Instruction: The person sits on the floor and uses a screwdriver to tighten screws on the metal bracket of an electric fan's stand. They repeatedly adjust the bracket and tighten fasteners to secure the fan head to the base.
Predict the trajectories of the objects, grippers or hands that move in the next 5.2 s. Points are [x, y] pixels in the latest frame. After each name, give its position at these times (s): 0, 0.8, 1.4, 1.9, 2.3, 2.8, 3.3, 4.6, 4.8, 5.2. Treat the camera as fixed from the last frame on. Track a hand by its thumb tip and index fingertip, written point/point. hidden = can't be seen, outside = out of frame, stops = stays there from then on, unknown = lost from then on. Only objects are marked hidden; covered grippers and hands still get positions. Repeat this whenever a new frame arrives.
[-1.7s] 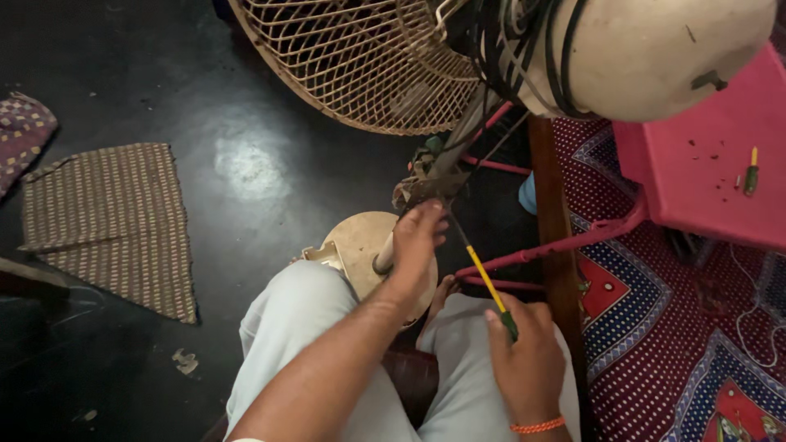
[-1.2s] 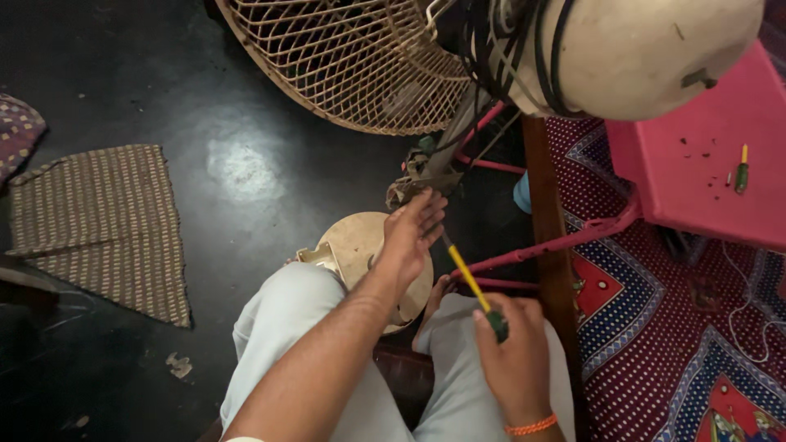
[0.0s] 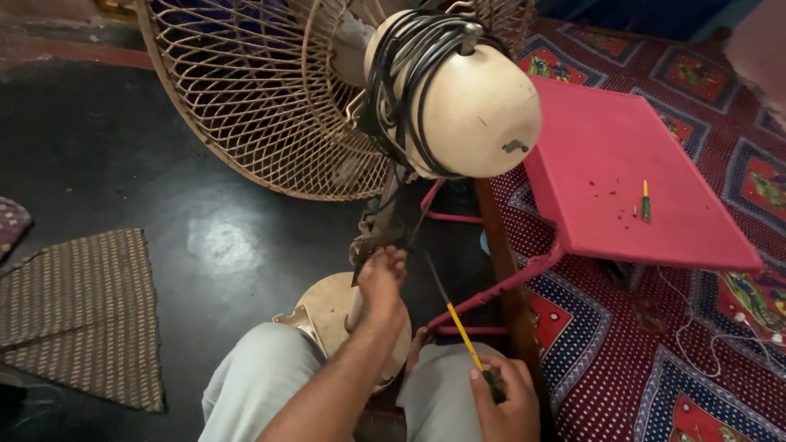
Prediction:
long yellow screwdriver with green handle: [459, 328] [472, 319] [650, 371] [628, 366] stops
small metal screw: hidden [383, 272] [375, 241] [388, 247] [394, 252] hidden hidden [680, 212] [680, 212] hidden
left hand: [381, 249]/[391, 250] [380, 279]/[392, 288] [365, 254]/[371, 249] [364, 259]/[371, 252] [368, 260]/[373, 248] [371, 248]/[358, 228] [369, 257]/[366, 234] [357, 242]/[359, 242] [355, 241]/[357, 242] [355, 237]/[359, 230]
right hand: [473, 374]/[480, 361] [487, 364]/[490, 354] [648, 404]/[662, 402] [550, 355]/[556, 346] [382, 260]/[382, 244] [494, 253]/[486, 246] [636, 225]/[635, 218] [679, 238]/[668, 232] [669, 257]/[663, 245] [572, 313]/[566, 305]

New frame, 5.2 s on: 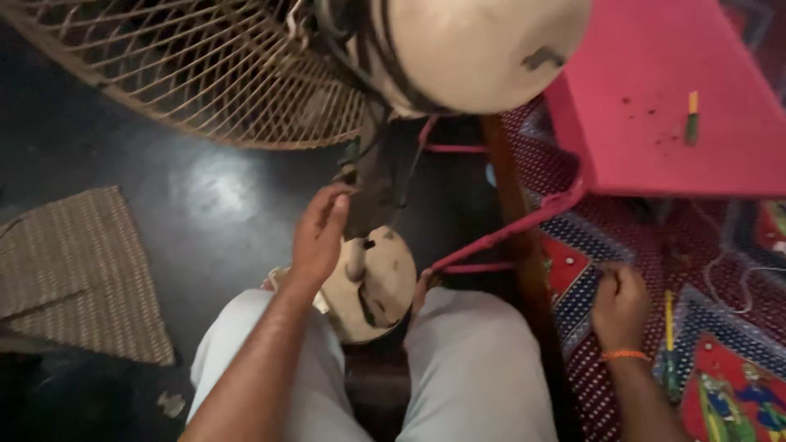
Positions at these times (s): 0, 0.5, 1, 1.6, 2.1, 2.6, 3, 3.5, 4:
dark metal bracket plate: [367, 209] [371, 205] [369, 208] [375, 210] [372, 208] [348, 208] stops
left hand: [342, 202]/[348, 193] [348, 198]/[345, 182] [343, 203]/[340, 186] [350, 202]/[346, 185] [352, 203]/[350, 184] [355, 220]/[353, 191] [353, 219]/[354, 192] [353, 214]/[351, 191] [351, 212]/[349, 193]
right hand: [608, 272]/[600, 262] [587, 327]/[578, 314] [578, 328]/[573, 316] [665, 324]/[679, 315] [526, 270]/[527, 264] [353, 190]/[355, 181] [353, 196]/[353, 183] [365, 202]/[355, 188] [362, 202]/[355, 185]

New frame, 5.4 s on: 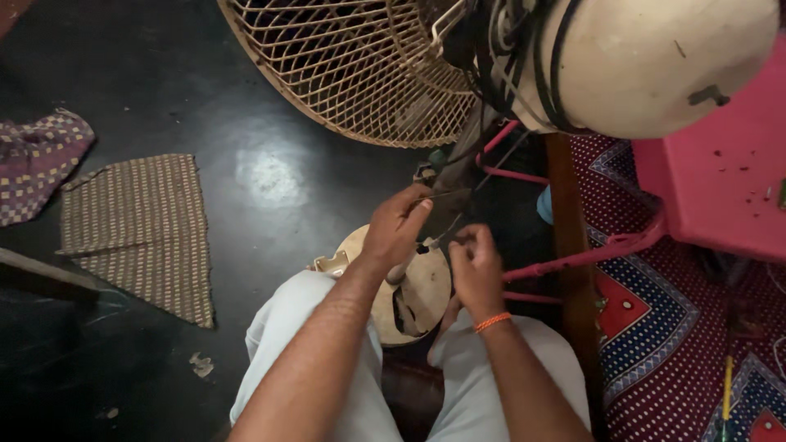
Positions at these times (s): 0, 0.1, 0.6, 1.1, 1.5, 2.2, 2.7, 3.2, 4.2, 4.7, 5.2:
left hand: [427, 203]/[430, 194] [428, 204]/[430, 194] [431, 209]/[429, 198] [436, 207]/[432, 201] [435, 203]/[432, 201] [432, 196]/[429, 194] [427, 192]/[429, 193] [436, 204]/[431, 190] [441, 204]/[436, 190] stops
right hand: [457, 244]/[460, 237] [456, 246]/[459, 240] [452, 236]/[448, 230] [443, 222]/[447, 221] [441, 218]/[444, 217] [439, 220]/[443, 217] [448, 214]/[452, 209] [451, 225]/[447, 218] [450, 225]/[455, 208] [474, 224]/[467, 218] [450, 223]/[456, 216]

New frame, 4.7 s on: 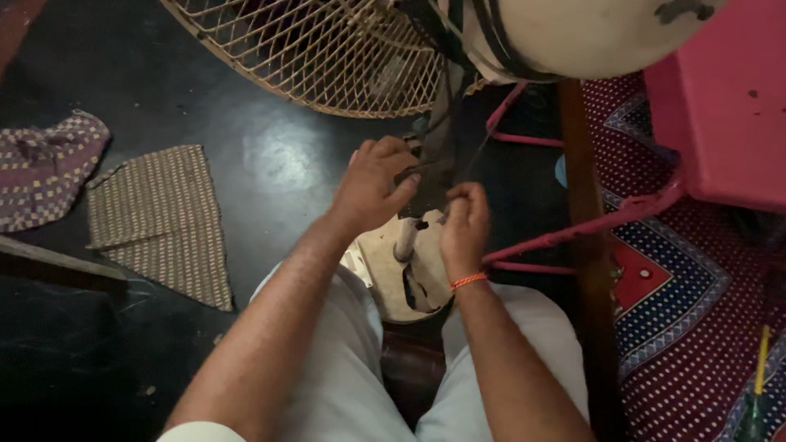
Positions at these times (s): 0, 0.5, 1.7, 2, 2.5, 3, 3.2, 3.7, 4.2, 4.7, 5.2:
right hand: [461, 201]/[452, 196] [430, 202]/[436, 194] [427, 194]/[434, 197] [429, 193]/[432, 200] [434, 196]/[433, 200] [425, 209]/[427, 204] [432, 208]/[424, 213] [426, 211]/[431, 210] [429, 207]/[428, 214] [433, 204]/[419, 220] [435, 204]/[418, 218]

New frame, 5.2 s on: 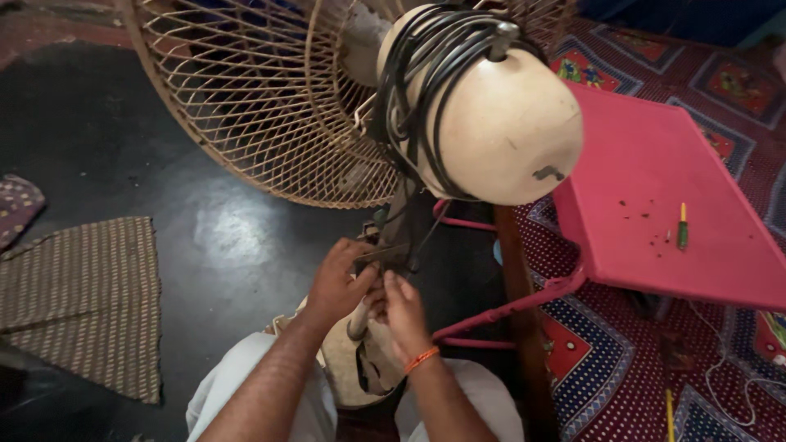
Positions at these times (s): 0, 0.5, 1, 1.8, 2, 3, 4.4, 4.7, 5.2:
dark metal bracket plate: [388, 257] [387, 258] [384, 258] [383, 262] [383, 262] [384, 261] [400, 293] [405, 300] [412, 312]
left hand: [371, 267]/[371, 250] [371, 265]/[373, 251] [368, 265]/[371, 251] [367, 270]/[371, 258] [364, 272]/[371, 258] [367, 271]/[357, 250] [373, 307]/[370, 291] [391, 329]/[391, 317] [386, 316]/[385, 305]
right hand: [391, 273]/[374, 285] [388, 272]/[375, 284] [387, 274]/[374, 284] [380, 279]/[377, 289] [387, 275]/[372, 289] [382, 281]/[375, 287] [398, 315]/[394, 315] [410, 313]/[406, 314] [417, 319]/[413, 317]

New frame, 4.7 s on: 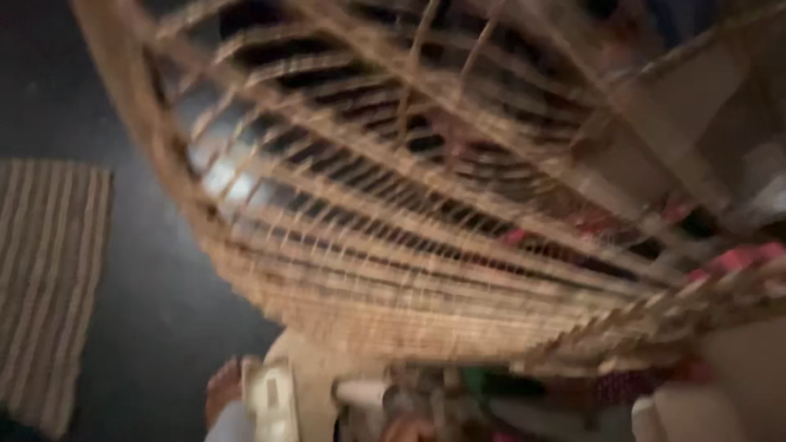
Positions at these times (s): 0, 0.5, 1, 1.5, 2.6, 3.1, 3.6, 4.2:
dark metal bracket plate: [458, 388] [461, 401] [471, 403] [479, 407] [491, 417] [497, 413] [491, 410] [482, 393]
left hand: [427, 410]/[427, 391] [434, 414]/[436, 396] [440, 421]/[449, 402] [451, 416]/[453, 401] [458, 424]/[451, 402] [463, 418]/[457, 411] [466, 436]/[456, 404] [462, 413]/[457, 389]
right hand: [455, 395]/[446, 389] [459, 400]/[451, 390] [456, 395]/[449, 387] [453, 395]/[445, 389] [487, 416]/[478, 414] [491, 420]/[482, 421] [497, 426]/[489, 429] [492, 400]/[474, 404]

